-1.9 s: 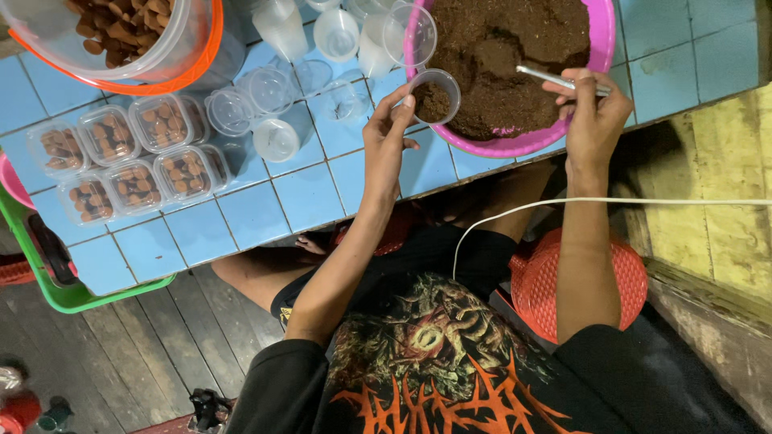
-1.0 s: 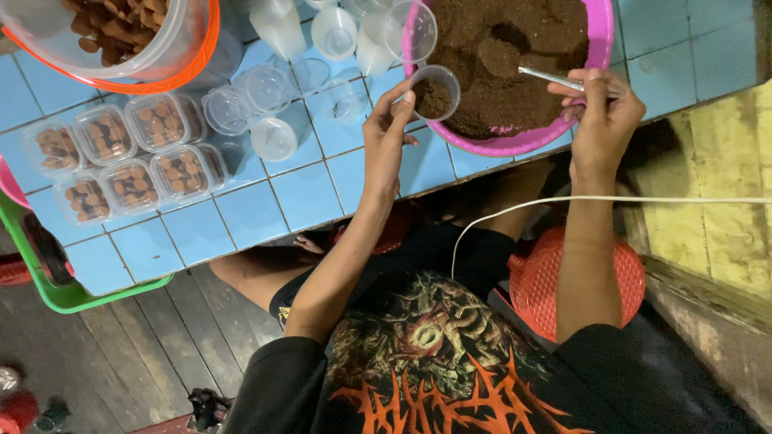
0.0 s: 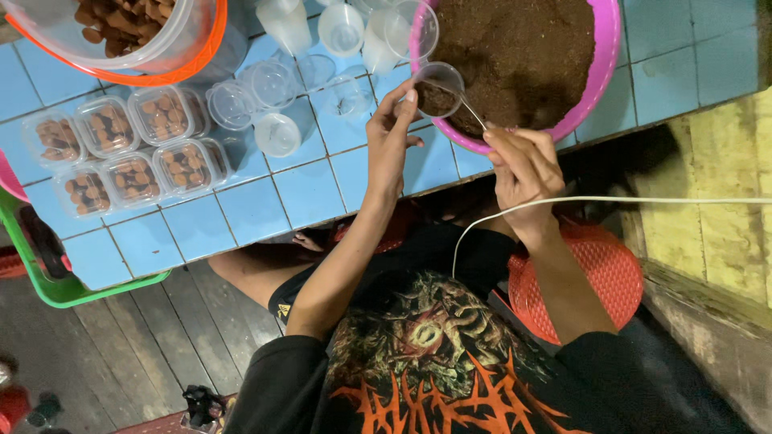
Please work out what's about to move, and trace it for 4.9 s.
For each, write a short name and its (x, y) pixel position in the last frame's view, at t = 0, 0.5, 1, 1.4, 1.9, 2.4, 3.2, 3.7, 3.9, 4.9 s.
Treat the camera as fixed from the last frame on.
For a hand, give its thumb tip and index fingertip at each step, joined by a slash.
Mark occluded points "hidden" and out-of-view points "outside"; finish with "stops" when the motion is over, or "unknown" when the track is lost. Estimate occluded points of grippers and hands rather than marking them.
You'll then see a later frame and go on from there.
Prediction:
metal spoon: (473, 113) (478, 116) (507, 108) (491, 114) (488, 118) (480, 124) (527, 91) (540, 89) (541, 86) (505, 97)
left hand: (411, 96)/(418, 80) (416, 102)/(421, 87) (421, 106)/(427, 88) (423, 106)/(425, 92) (422, 103)/(420, 86) (423, 104)/(421, 87) (400, 104)/(401, 86) (402, 100)/(404, 84) (403, 100)/(405, 84) (412, 100)/(416, 80)
right hand: (493, 151)/(487, 132) (506, 143)/(499, 131) (554, 94)/(534, 110) (523, 100)/(511, 119) (506, 91)/(506, 125) (497, 97)/(504, 136) (566, 82)/(549, 93) (594, 85)/(568, 92) (590, 84)/(569, 88) (549, 128)/(536, 118)

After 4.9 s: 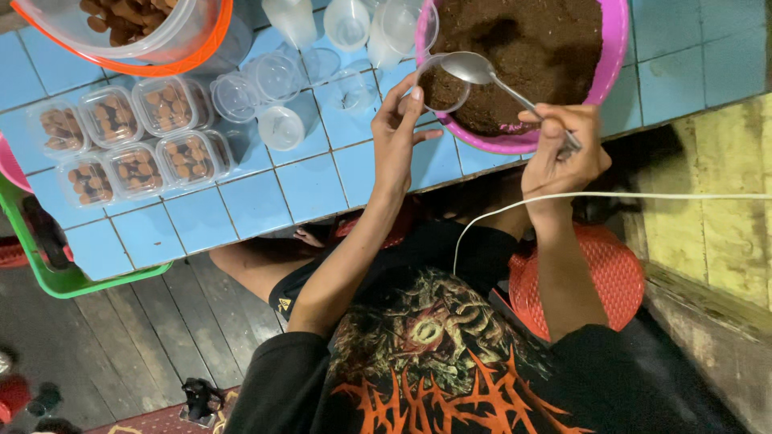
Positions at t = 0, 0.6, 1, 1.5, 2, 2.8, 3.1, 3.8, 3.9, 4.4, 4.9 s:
small clear plastic cup with hinged lid: (442, 84) (441, 86) (440, 98) (436, 99) (434, 112) (430, 110) (448, 105) (454, 108) (450, 110) (437, 123) (431, 126)
metal spoon: (513, 93) (485, 111) (487, 114) (482, 108) (478, 106) (528, 50) (500, 60) (498, 68) (496, 69) (493, 76) (533, 77)
left hand: (418, 94)/(422, 75) (418, 100)/(416, 78) (417, 105)/(418, 84) (412, 106)/(418, 86) (410, 112)/(419, 94) (402, 107)/(416, 98) (422, 102)/(429, 87) (466, 149)/(438, 85) (463, 144)/(435, 85) (460, 147)/(426, 98) (448, 145)/(421, 101)
right hand: (557, 124)/(543, 115) (525, 98)/(513, 120) (521, 94)/(516, 120) (522, 89)/(510, 114) (498, 86)/(506, 102) (593, 79)/(561, 75) (537, 95)/(512, 94) (483, 106)/(495, 101) (480, 106)/(493, 102) (504, 118)/(497, 112) (584, 106)/(566, 82)

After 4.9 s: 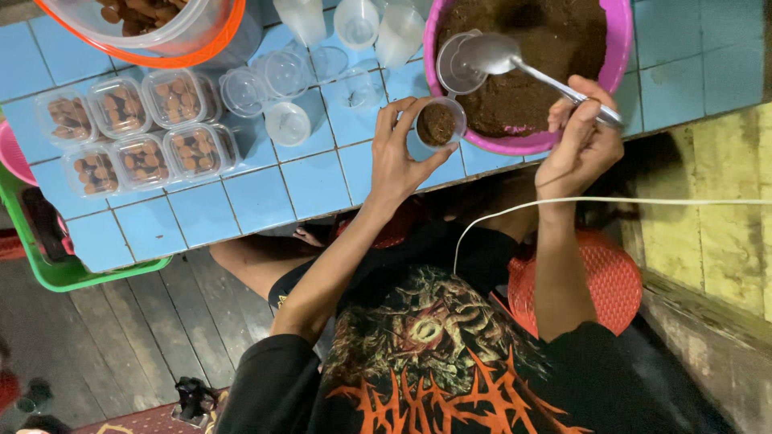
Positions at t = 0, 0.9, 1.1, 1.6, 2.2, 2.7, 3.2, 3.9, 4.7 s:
metal spoon: (542, 77) (487, 99) (489, 97) (498, 96) (472, 132) (467, 141) stops
left hand: (455, 143)/(429, 99) (452, 156)/(431, 109) (451, 155)/(431, 111) (457, 159)/(431, 110) (459, 132)/(414, 97) (458, 133)/(414, 100) (457, 132)/(411, 101) (452, 134)/(410, 101) (449, 136)/(408, 101)
right hand: (592, 106)/(574, 83) (508, 78)/(501, 85) (505, 80)/(497, 86) (530, 75)/(517, 73) (485, 149)/(495, 138) (469, 157)/(481, 147) (468, 156)/(478, 148) (454, 158)/(471, 151) (470, 155)/(477, 152)

